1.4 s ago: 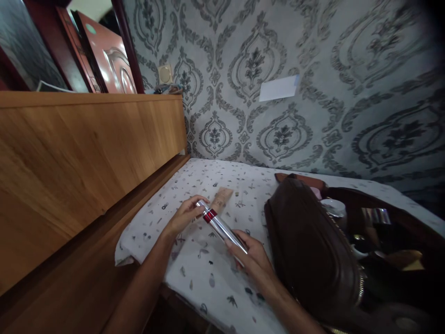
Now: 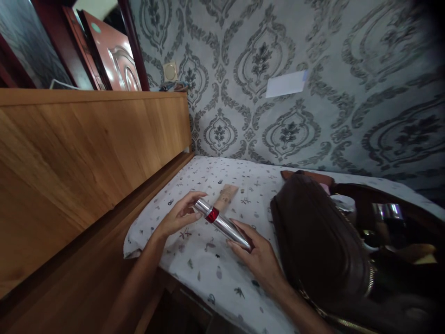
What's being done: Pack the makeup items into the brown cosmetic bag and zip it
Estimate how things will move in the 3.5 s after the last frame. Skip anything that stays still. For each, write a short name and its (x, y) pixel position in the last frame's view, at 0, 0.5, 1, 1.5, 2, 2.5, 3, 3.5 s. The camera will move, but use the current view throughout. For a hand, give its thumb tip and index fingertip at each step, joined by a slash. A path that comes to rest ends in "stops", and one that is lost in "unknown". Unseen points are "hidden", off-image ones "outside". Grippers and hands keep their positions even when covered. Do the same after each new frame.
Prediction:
silver bottle with red band: (224, 225) (223, 226) (223, 225) (224, 225) (225, 226) (224, 228) (227, 222) (350, 179)
left hand: (202, 214)/(206, 197) (203, 204)/(204, 203) (202, 206)/(199, 207) (205, 204)/(207, 201) (211, 196)/(206, 206) (209, 198)/(208, 205) (215, 193)/(212, 195) (345, 147)/(311, 137)
right hand: (229, 240)/(228, 221) (230, 241)/(227, 222) (231, 241)/(227, 222) (230, 239)/(227, 222) (230, 242)/(224, 226) (227, 244)/(222, 227) (262, 219)/(233, 228) (264, 214)/(239, 224)

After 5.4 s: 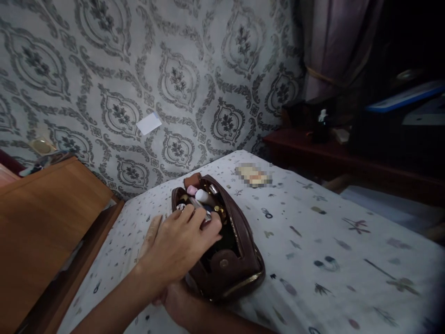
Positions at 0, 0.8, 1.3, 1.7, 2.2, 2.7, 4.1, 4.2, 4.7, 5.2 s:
silver bottle with red band: (198, 205) (200, 213) (205, 220) stops
peach cosmetic tube: (149, 237) (149, 237) (149, 237) (149, 237) (149, 236) (133, 266) (136, 276) (135, 277) (134, 282) (136, 289)
left hand: (213, 231)/(212, 217) (217, 242)/(214, 229) (193, 210)/(196, 203) (134, 222)/(141, 220) (147, 248)/(144, 243) (103, 265)/(114, 270) (94, 270)/(119, 263) (94, 272)/(119, 263) (92, 275)/(116, 271) (97, 273)/(119, 269)

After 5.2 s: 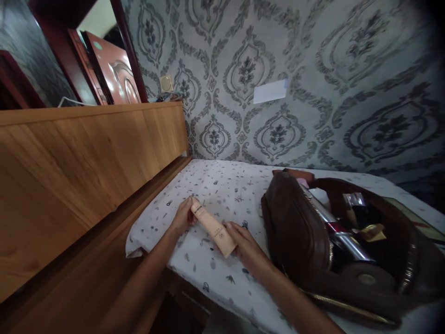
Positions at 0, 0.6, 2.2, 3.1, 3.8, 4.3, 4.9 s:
peach cosmetic tube: (213, 227) (214, 225) (216, 224) (215, 225) (217, 219) (218, 223) (212, 228)

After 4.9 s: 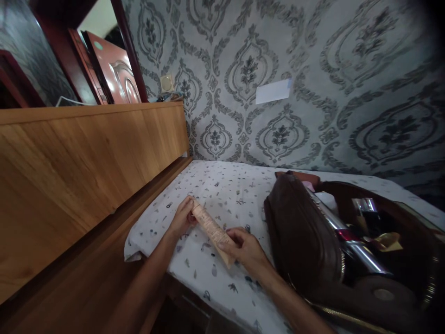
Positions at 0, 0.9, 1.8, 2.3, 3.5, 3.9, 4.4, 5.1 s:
peach cosmetic tube: (213, 232) (216, 227) (216, 221) (223, 228) (218, 220) (217, 218) (213, 221) (215, 213)
left hand: (194, 199)/(195, 205) (192, 202)/(198, 197) (194, 202)/(197, 200) (197, 203)/(202, 199) (193, 199)/(194, 203) (193, 201)/(194, 200) (190, 199)/(192, 198) (189, 197)/(189, 200)
right hand: (219, 242)/(223, 241) (227, 228)/(223, 225) (226, 229)/(226, 226) (234, 219)/(228, 225) (227, 234)/(231, 214) (228, 230)/(229, 217) (230, 223)/(224, 227) (229, 229)/(231, 217)

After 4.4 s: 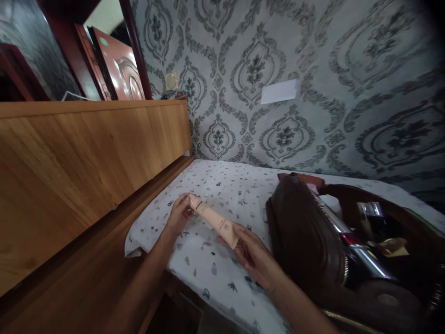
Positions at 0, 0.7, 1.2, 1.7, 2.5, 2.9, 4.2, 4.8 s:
peach cosmetic tube: (214, 220) (216, 212) (212, 216) (211, 222) (219, 206) (262, 199) (353, 232) (360, 234)
left hand: (191, 197)/(194, 197) (191, 195)/(191, 199) (191, 194)/(190, 200) (190, 197)/(189, 202) (224, 203)/(215, 192) (284, 184)/(257, 156) (366, 212)/(370, 212) (349, 211)/(371, 224)
right hand: (231, 222)/(225, 227) (230, 228)/(232, 217) (230, 229)/(227, 232) (229, 226)/(226, 239) (247, 230)/(222, 226) (242, 249)/(223, 244) (236, 246)/(223, 244) (235, 243)/(223, 242)

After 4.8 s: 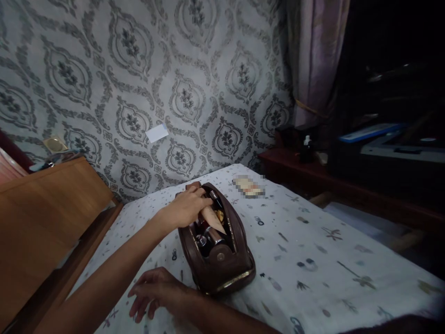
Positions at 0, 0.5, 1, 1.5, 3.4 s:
left hand: (196, 207)/(210, 208) (194, 210)/(212, 207) (163, 202)/(167, 198) (166, 206)/(177, 199) unknown
right hand: (132, 292)/(132, 297) (130, 291)/(132, 296) outside/(134, 328) (233, 192)/(224, 190) (199, 207)/(192, 204)

